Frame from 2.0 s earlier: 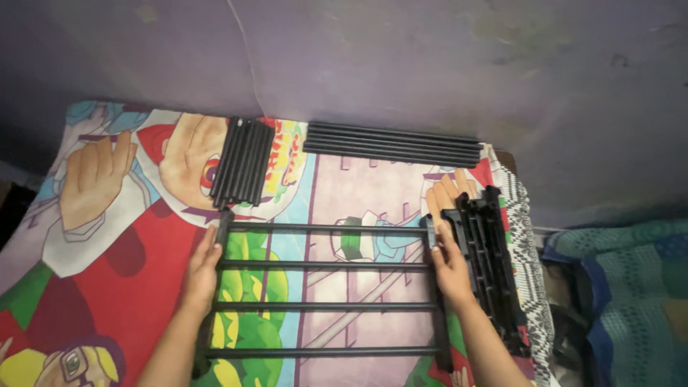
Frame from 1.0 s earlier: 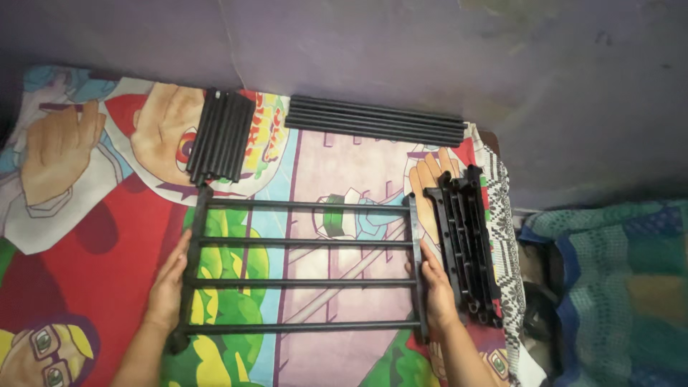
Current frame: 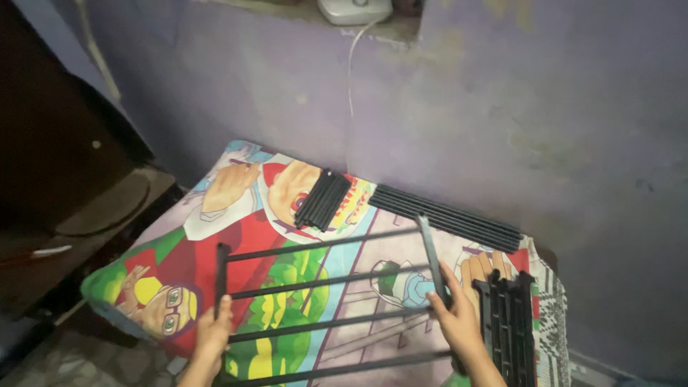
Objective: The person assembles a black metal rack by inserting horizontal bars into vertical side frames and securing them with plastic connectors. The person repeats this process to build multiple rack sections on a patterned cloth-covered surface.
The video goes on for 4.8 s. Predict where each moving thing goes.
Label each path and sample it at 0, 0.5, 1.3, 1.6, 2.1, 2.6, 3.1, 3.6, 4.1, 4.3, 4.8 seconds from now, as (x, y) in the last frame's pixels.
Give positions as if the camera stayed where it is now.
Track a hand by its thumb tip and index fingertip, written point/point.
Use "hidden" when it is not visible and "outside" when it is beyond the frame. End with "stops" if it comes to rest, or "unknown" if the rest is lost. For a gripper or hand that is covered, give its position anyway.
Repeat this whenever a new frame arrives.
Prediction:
assembled black four-bar rack shelf: (333, 303) (233, 230) (227, 201) (243, 201) stops
black plastic side frame: hidden hidden hidden hidden hidden hidden hidden hidden (468, 329) (471, 338) (411, 332)
long black metal rod: hidden hidden hidden (426, 231) (427, 244) (416, 254) (392, 260) (487, 278) (550, 335) (533, 331) (516, 318)
left hand: (226, 297)/(231, 317) (151, 279)/(152, 281) (241, 237)/(229, 230) (332, 287)/(331, 257) (340, 301)/(340, 270) (336, 305)/(339, 278) (356, 292)/(360, 274) (434, 322)/(443, 309) (459, 328)/(470, 321) (457, 324)/(468, 323) (411, 323)/(412, 324)
right hand: (429, 295)/(442, 265) (296, 251)/(307, 216) (355, 247)/(360, 228) (407, 247)/(418, 224) (424, 247)/(428, 233) (409, 259)/(411, 250) (398, 261)/(395, 252) (488, 269)/(494, 261) (559, 320)/(563, 316) (544, 317)/(546, 312) (530, 301)/(532, 299)

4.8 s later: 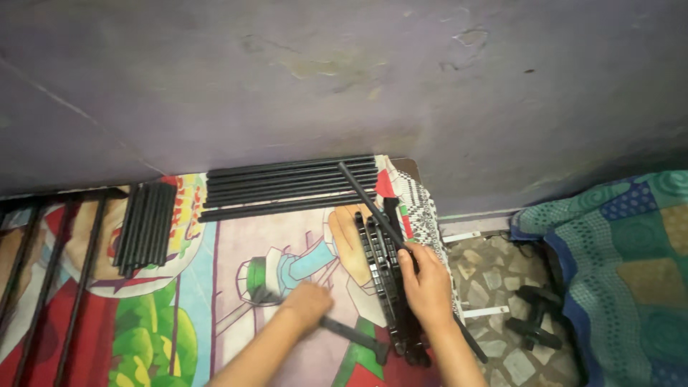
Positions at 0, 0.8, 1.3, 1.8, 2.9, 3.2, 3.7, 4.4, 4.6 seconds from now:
black plastic side frame: (320, 320) (157, 279) (161, 286) (168, 278) (203, 315) (201, 311) (191, 306) (186, 304) (185, 308)
long black metal rod: (409, 256) (282, 302) (279, 303) (287, 297) (302, 326) stops
long black metal rod: (288, 210) (288, 210) (288, 210) (288, 210) (288, 210) (288, 210) (289, 232) (290, 249) (290, 253)
long black metal rod: (288, 204) (288, 204) (288, 204) (288, 204) (288, 204) (288, 204) (287, 229) (278, 239) (278, 239)
left hand: (317, 310)/(319, 310) (152, 276)/(171, 266) (157, 280)/(176, 268) (166, 278)/(180, 266) (203, 300)/(204, 306) (200, 299)/(203, 303) (190, 296)/(194, 296) stops
right hand: (403, 251)/(407, 243) (267, 309)/(262, 296) (258, 311)/(249, 293) (256, 307)/(247, 290) (339, 242)/(344, 234) (319, 231)/(314, 207) (290, 242)/(291, 227) (282, 258)/(281, 244) (281, 263)/(280, 249)

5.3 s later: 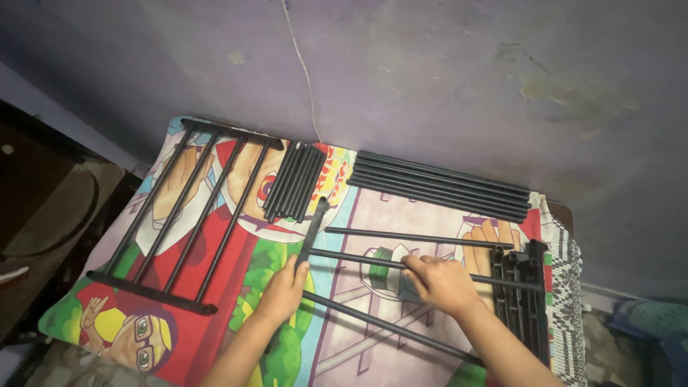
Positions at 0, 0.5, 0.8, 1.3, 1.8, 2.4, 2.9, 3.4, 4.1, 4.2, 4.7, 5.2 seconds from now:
black plastic side frame: (299, 269) (292, 276) (288, 275) (289, 273) (290, 274) (287, 250) (298, 251) (303, 257) (302, 255) (302, 256) (303, 270) (304, 271)
long black metal rod: (421, 269) (411, 287) (400, 294) stops
long black metal rod: (418, 238) (418, 238) (418, 238) (408, 236) (415, 237) (415, 244) (424, 251) (419, 239) stops
long black metal rod: hidden hidden hidden hidden hidden hidden (431, 201) (429, 197) (411, 288) (415, 303) (413, 346) (417, 350)
left hand: (304, 266)/(299, 264) (300, 266)/(293, 266) (293, 265)/(292, 266) (293, 265)/(292, 268) (296, 267)/(293, 268) (293, 247)/(289, 245) (302, 248)/(300, 249) (309, 252)/(306, 255) (299, 257)/(304, 248) (298, 262)/(302, 248) (301, 271)/(306, 260) (302, 271)/(309, 261)
right hand: (406, 272)/(406, 264) (387, 283)/(388, 285) (383, 253)/(382, 242) (391, 243)/(387, 233) (397, 246)/(380, 228) (384, 232)/(377, 222) (386, 233)/(384, 240) (410, 206)/(416, 196) (389, 291)/(381, 269) (393, 324)/(371, 294) (390, 353)/(366, 320) (391, 355)/(368, 325)

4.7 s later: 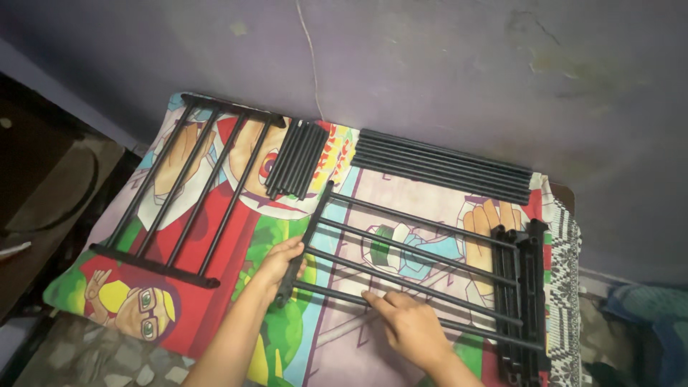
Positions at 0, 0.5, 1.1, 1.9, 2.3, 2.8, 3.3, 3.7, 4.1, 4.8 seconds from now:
black plastic side frame: (304, 245) (305, 246) (310, 246) (257, 250) (263, 256) (280, 256) stops
black plastic side frame: hidden hidden hidden (510, 294) (507, 289) (515, 248) (487, 327) (482, 285) (488, 283) (481, 291)
long black metal rod: (413, 286) (413, 286) (413, 286) (362, 276) (359, 282) (372, 285) stops
long black metal rod: (415, 252) (415, 252) (415, 252) (363, 239) (360, 244) (374, 248) stops
long black metal rod: (419, 220) (419, 220) (419, 220) (368, 203) (364, 211) (377, 214) (377, 214) (377, 214) (372, 218) (373, 220)
long black metal rod: (414, 316) (417, 320) (423, 324) (348, 318) (354, 321) (383, 310) stops
left hand: (302, 245)/(307, 236) (303, 246)/(310, 237) (306, 247)/(311, 238) (253, 252)/(262, 257) (267, 259)/(262, 250) (424, 295)/(417, 256) (423, 282)/(443, 269) (456, 257)/(479, 238) (440, 234)/(443, 228) (446, 235)/(451, 230)
right hand: (390, 324)/(367, 292) (391, 326)/(369, 297) (383, 318)/(365, 299) (509, 267)/(509, 263) (497, 286)/(509, 284) (497, 262)/(531, 240) (522, 333)/(490, 309) (476, 300)/(483, 272) (480, 271)/(493, 259) (473, 253)/(474, 241)

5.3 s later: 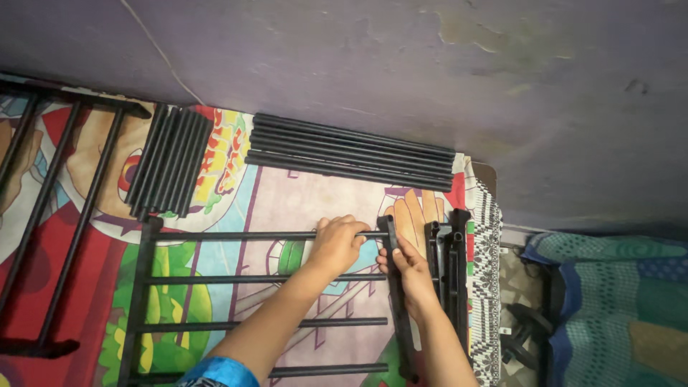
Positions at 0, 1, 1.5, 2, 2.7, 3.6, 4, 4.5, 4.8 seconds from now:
black plastic side frame: (398, 297) (390, 298) (395, 296) (395, 282) (399, 273) (400, 275) (397, 275) (396, 274) (394, 268)
left hand: (364, 239)/(369, 232) (361, 240)/(373, 228) (351, 285)/(362, 277) (357, 284)/(361, 276) (366, 267)/(365, 261) (368, 262)/(370, 257) (370, 260)/(372, 257) (354, 311)/(369, 302) (354, 308)/(367, 299)
right hand: (395, 250)/(393, 233) (386, 253)/(388, 234) (384, 282)/(398, 264) (387, 265)/(391, 256) (392, 262)/(394, 254) (387, 267)/(395, 250) (381, 273)/(395, 250) (394, 302)/(405, 280) (397, 292)/(405, 278)

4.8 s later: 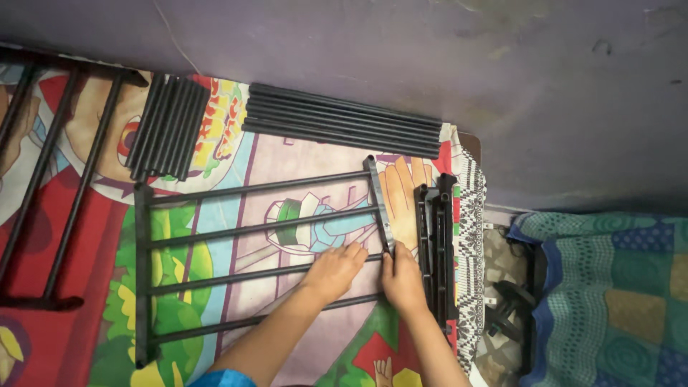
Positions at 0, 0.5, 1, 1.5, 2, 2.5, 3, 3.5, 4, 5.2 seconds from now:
long black metal rod: (267, 273) (273, 261) (274, 263) (276, 262) (275, 260) (274, 263) (276, 261) stops
left hand: (347, 268)/(359, 260) (358, 248)/(363, 240) (363, 252)/(364, 244) (363, 252)/(364, 243) (361, 252)/(363, 243) (361, 253)/(362, 244) (361, 250)/(362, 240) (362, 251)/(360, 242) (363, 252)/(361, 243) (365, 249)/(367, 238)
right hand: (388, 254)/(395, 242) (396, 243)/(384, 248) (397, 243)/(385, 249) (390, 244)/(389, 236) (385, 246)/(390, 241) (385, 245)/(390, 242) (389, 241)/(388, 253) (398, 236)/(389, 247) stops

